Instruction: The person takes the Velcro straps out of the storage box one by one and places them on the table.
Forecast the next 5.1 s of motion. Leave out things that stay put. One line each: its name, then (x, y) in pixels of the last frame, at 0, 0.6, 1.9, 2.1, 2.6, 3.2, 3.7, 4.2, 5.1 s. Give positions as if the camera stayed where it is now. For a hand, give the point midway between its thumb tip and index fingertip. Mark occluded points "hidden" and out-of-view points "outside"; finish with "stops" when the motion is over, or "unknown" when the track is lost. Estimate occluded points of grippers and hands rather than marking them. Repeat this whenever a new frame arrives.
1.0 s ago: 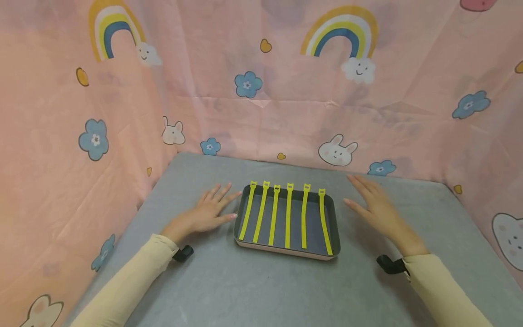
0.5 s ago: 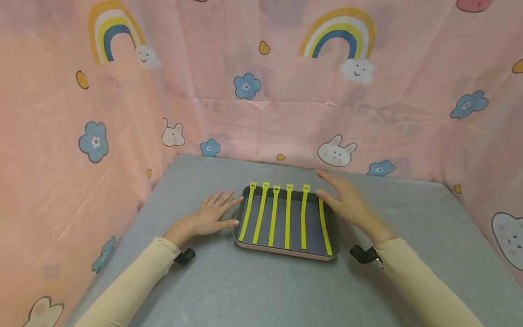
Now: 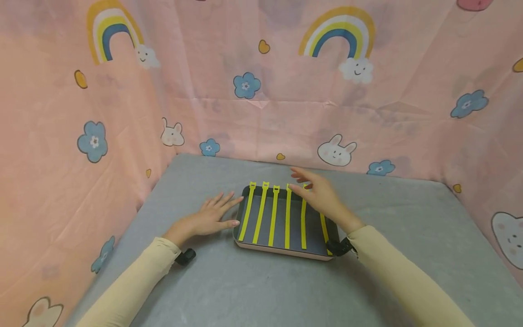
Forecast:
yellow Velcro strap: (248, 212) (248, 212) (248, 212) (248, 212) (247, 212) (248, 212) (251, 207) (257, 200) (282, 184)
right hand: (297, 177) (270, 178) (256, 197) (255, 198) (255, 198) (255, 196) (255, 188) (261, 181) (287, 165)

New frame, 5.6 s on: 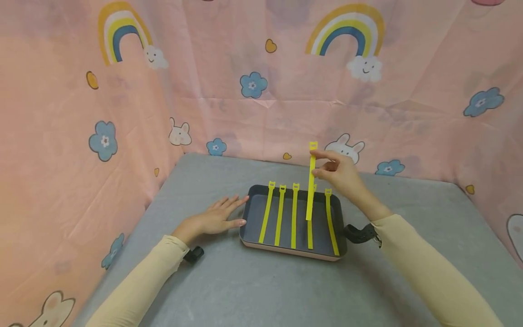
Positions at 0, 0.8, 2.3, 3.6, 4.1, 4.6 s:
yellow Velcro strap: (311, 182) (356, 203) (352, 232) (353, 233) (350, 223) (350, 223)
right hand: (318, 162) (360, 181) (356, 215) (357, 215) (361, 204) (349, 190)

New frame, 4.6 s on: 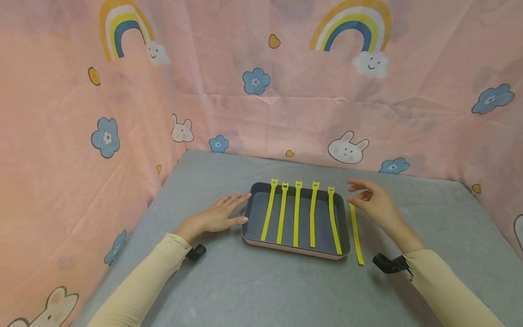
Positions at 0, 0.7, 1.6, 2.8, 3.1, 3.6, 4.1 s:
right hand: (353, 189) (318, 184) (289, 186) (281, 194) (280, 194) stops

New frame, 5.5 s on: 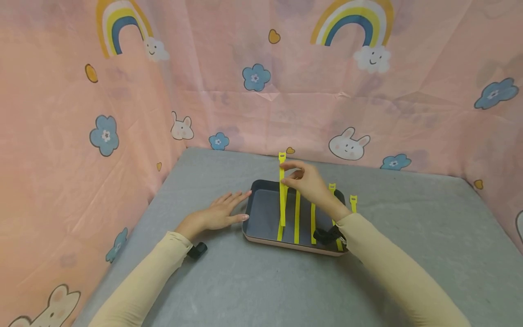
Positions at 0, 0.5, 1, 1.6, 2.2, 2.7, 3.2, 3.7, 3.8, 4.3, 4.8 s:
yellow Velcro strap: (283, 189) (312, 181) (346, 188) (369, 207) (371, 227) (370, 231) (371, 231) (371, 232) (371, 232) (372, 233) (375, 241)
right hand: (287, 174) (319, 164) (350, 169) (374, 188) (372, 208) (369, 214) (370, 215) (371, 215) (372, 215) (372, 214) (374, 204)

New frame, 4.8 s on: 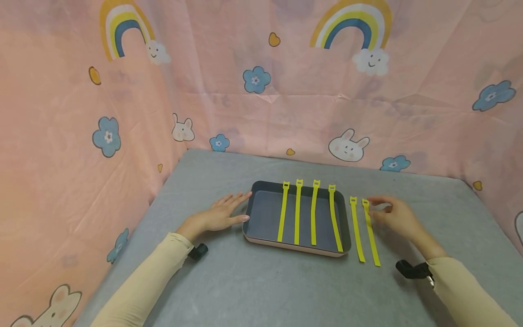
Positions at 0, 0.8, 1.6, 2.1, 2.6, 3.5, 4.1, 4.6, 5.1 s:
yellow Velcro strap: (283, 212) (283, 212) (283, 212) (283, 212) (283, 212) (283, 212) (285, 211) (287, 208) (291, 200)
right hand: (373, 205) (347, 190) (317, 189) (300, 194) (293, 198) (290, 202) (290, 200) (291, 193) (296, 184)

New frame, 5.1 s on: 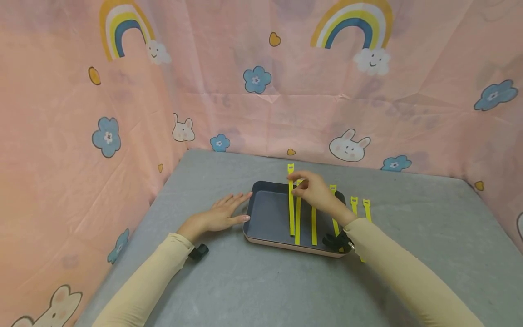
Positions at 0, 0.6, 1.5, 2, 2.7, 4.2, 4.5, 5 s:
yellow Velcro strap: (292, 200) (304, 192) (346, 186) (374, 192) (390, 219) (387, 235) stops
right hand: (296, 184) (310, 177) (353, 169) (381, 175) (391, 200) (385, 219) stops

